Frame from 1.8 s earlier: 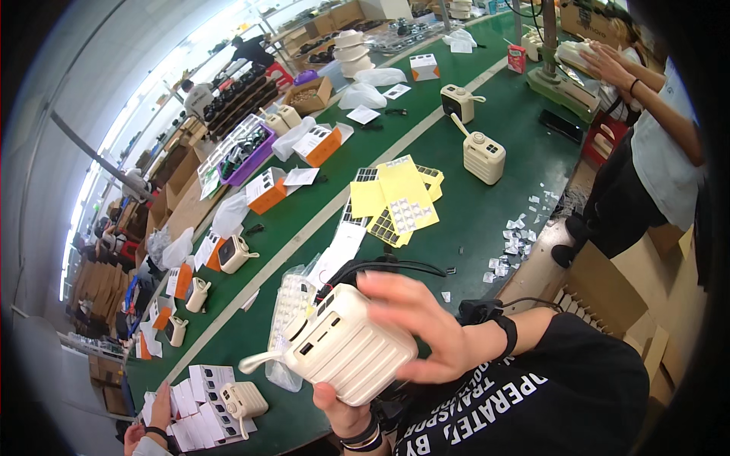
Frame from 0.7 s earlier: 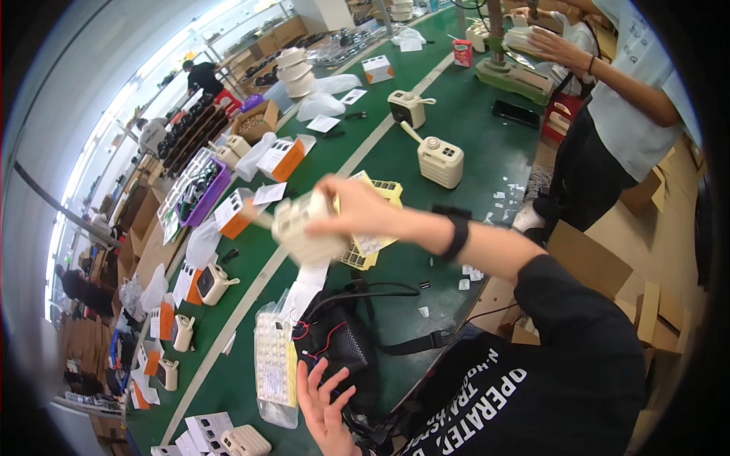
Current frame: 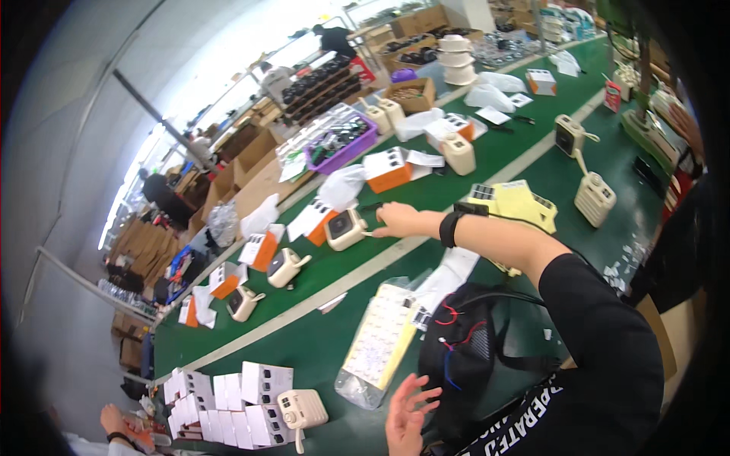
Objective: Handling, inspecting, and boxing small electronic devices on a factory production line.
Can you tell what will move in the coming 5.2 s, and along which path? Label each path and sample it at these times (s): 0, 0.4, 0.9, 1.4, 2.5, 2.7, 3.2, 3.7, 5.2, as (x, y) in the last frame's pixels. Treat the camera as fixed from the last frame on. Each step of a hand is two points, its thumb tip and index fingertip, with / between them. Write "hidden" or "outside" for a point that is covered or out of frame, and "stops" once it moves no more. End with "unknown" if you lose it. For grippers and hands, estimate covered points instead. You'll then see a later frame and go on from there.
cream portable speaker with strap: (344, 229) (346, 233) (506, 413) (548, 444) (412, 409) (398, 407) (403, 405) (379, 440) (401, 207)
left hand: (417, 410)/(408, 380) (399, 420)/(392, 397) (434, 420)/(440, 355) (500, 446)/(471, 389) (362, 391)/(404, 363) (355, 392)/(394, 366) (350, 407)/(371, 367) (333, 449)/(356, 395) (297, 426)/(306, 412)
right hand: (375, 233)/(383, 217) (358, 221)/(366, 223) (497, 347)/(503, 351) (572, 361)/(551, 370) (424, 442)/(443, 352) (410, 442)/(425, 348) (412, 439)/(429, 359) (402, 453)/(403, 392) (341, 243)/(344, 235)

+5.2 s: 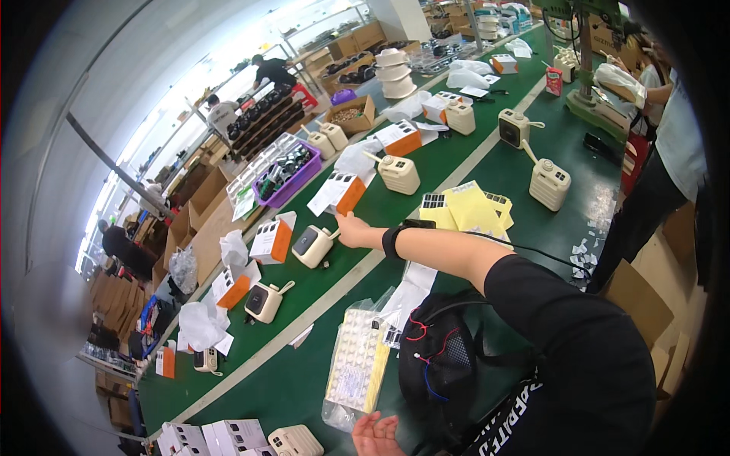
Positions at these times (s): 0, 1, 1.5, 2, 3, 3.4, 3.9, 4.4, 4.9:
cream portable speaker with strap: (311, 245) (538, 332) (486, 393) (473, 397) (428, 376) (423, 370) (437, 380) (438, 383) (379, 273)
left hand: (366, 436)/(367, 417) (242, 392)/(240, 384) (467, 404)/(463, 360) (485, 420)/(443, 400) (373, 389)/(413, 357) (387, 390)/(423, 352) (431, 408)/(389, 376) (440, 415)/(386, 386) (401, 416)/(360, 394)
right hand: (343, 237)/(343, 229) (558, 249)/(550, 249) (529, 359)/(498, 343) (490, 412)/(464, 356) (479, 402)/(441, 326) (457, 414)/(435, 327) (478, 404)/(475, 329) (487, 332)/(451, 339) (389, 281)/(388, 242)

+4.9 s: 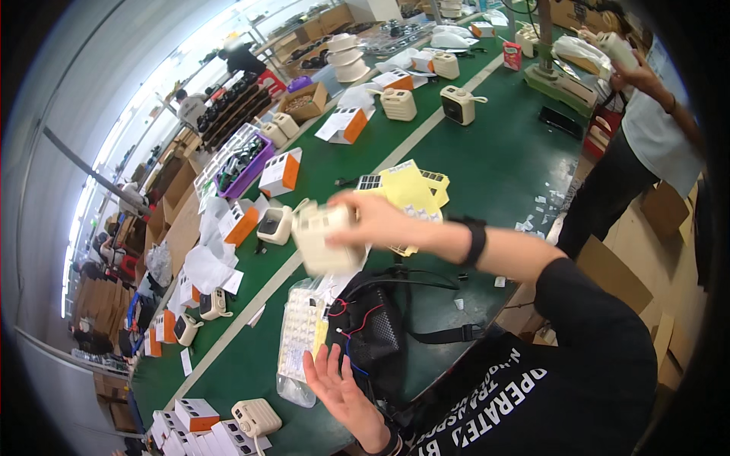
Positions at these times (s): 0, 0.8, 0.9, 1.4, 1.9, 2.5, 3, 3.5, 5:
cream portable speaker with strap: (327, 238) (325, 167) (329, 170) (367, 167) (527, 142) stops
cream portable speaker with strap: (275, 225) (275, 225) (275, 225) (275, 225) (275, 225) (275, 225) (286, 192) (268, 269) (311, 397)
left hand: (341, 377)/(307, 355) (312, 399)/(296, 383) (308, 406)/(291, 391) (281, 412)/(273, 396) (287, 410)/(278, 391) (306, 412)/(300, 398) (310, 333)/(301, 314) (284, 395)/(265, 372) (258, 375)/(295, 346)
right hand: (331, 244)/(334, 208) (310, 208)/(303, 197) (301, 185)/(295, 168) (367, 172)/(375, 148) (488, 137)/(504, 108) (312, 215)/(317, 186) (292, 217)/(299, 179) (312, 285)/(279, 231) (372, 405)/(331, 310)

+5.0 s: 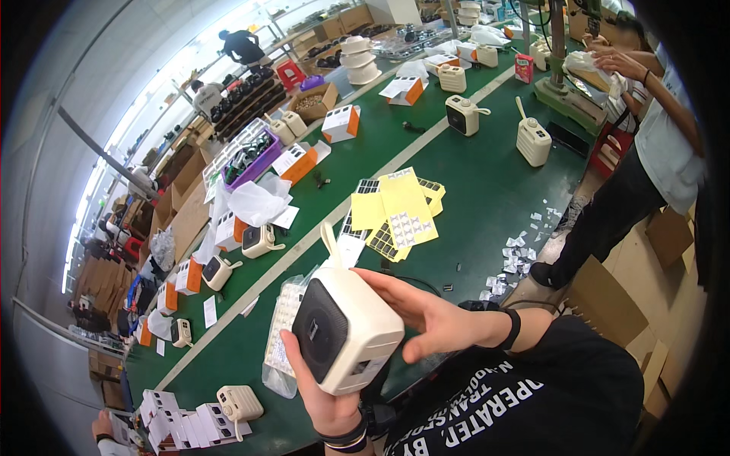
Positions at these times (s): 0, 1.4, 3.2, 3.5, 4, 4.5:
cream portable speaker with strap: (346, 331) (361, 340) (340, 356) (328, 360) (331, 350) (344, 235)
left hand: (276, 337)/(316, 309) (298, 388)/(326, 311) (297, 351)/(320, 317) (301, 358)/(331, 320) (297, 348)/(327, 314) (291, 367)/(281, 332)
right hand: (392, 359)/(355, 271) (405, 414)/(380, 370) (354, 379)/(335, 306) (356, 389)/(330, 309) (358, 379)/(334, 298) (353, 241)/(357, 206)

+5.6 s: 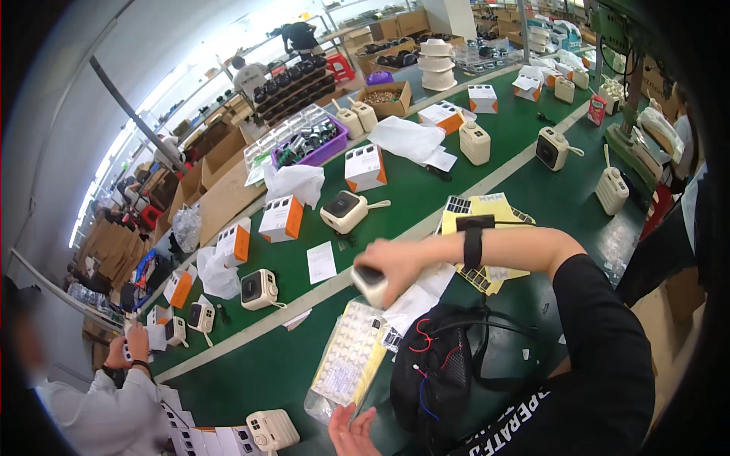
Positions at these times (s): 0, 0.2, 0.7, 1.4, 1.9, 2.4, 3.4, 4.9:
cream portable speaker with strap: (372, 282) (368, 306) (371, 320) stops
cream portable speaker with strap: (344, 211) (344, 211) (356, 209) (490, 430) (521, 442) (491, 422) (481, 422) (482, 421)
left hand: (340, 430)/(341, 408) (338, 432)/(336, 411) (354, 436)/(347, 413) outside/(422, 409) (461, 450)/(428, 409) (372, 400)/(400, 365) (410, 455)/(381, 395) outside/(407, 395)
right hand: (389, 290)/(367, 251) (377, 324)/(351, 284) (351, 214)/(366, 190) (499, 392)/(480, 409) (498, 446)/(490, 355) (508, 390)/(464, 339) (475, 446)/(431, 384) (501, 372)/(479, 361)

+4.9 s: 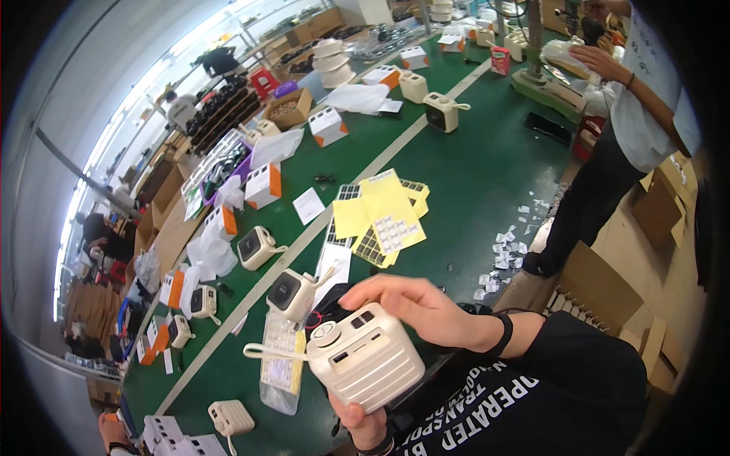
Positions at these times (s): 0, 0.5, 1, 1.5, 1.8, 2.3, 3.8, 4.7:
cream portable speaker with strap: (365, 357) (459, 139) (435, 164) stops
cream portable speaker with strap: (255, 247) (255, 247) (255, 247) (251, 246) (241, 314) (298, 431) (269, 411) (258, 420)
left hand: (351, 405)/(332, 353) (344, 391)/(330, 349) (301, 413)/(297, 372) (274, 431)/(269, 403) (279, 424)/(290, 392) outside/(267, 410) (237, 424)/(257, 395) (251, 451)/(250, 408)
right hand: (377, 309)/(359, 304) (452, 144)/(473, 131) (343, 199)/(344, 182) (261, 238)/(268, 238) (246, 280)/(272, 291) (300, 435)/(289, 401) outside/(263, 381) (260, 425)/(248, 396)

